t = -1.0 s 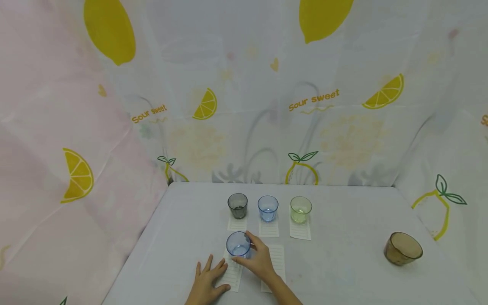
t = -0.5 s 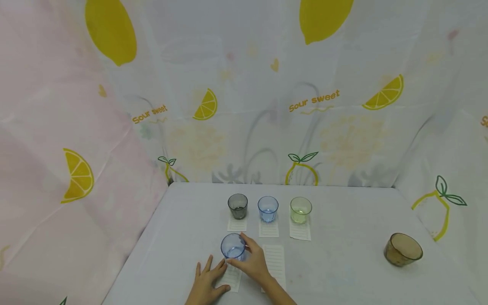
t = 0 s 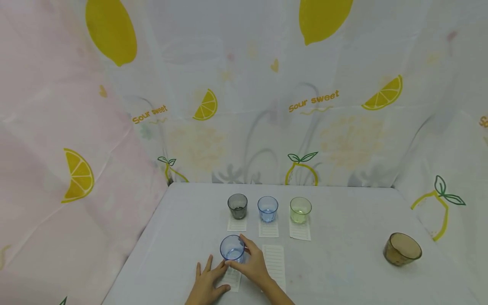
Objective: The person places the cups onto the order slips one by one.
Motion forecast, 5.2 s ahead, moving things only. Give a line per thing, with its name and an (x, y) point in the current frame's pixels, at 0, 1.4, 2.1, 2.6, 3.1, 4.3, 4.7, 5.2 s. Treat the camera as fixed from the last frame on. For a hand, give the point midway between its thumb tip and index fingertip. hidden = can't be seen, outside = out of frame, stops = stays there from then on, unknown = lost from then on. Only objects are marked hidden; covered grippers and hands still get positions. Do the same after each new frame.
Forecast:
left hand: (225, 278) (225, 278) (226, 280) (233, 281) (261, 280) (279, 287) (269, 284) (270, 283)
right hand: (229, 248) (234, 248) (286, 244) (348, 242) (389, 238) (402, 244) stops

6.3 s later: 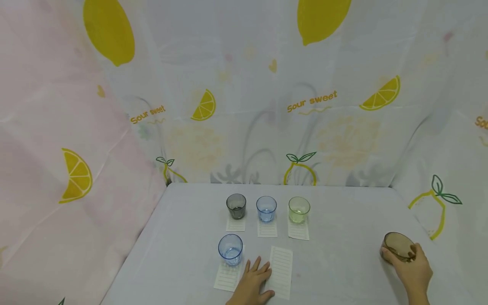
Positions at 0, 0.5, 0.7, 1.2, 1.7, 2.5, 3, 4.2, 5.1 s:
brown glass cup: (398, 247) (373, 242) (361, 241) (332, 243) (311, 244) (294, 248) (285, 250) (281, 254) (282, 255)
right hand: (398, 246) (375, 241) (362, 240) (332, 242) (310, 243) (291, 247) (281, 250) (279, 254) (280, 254)

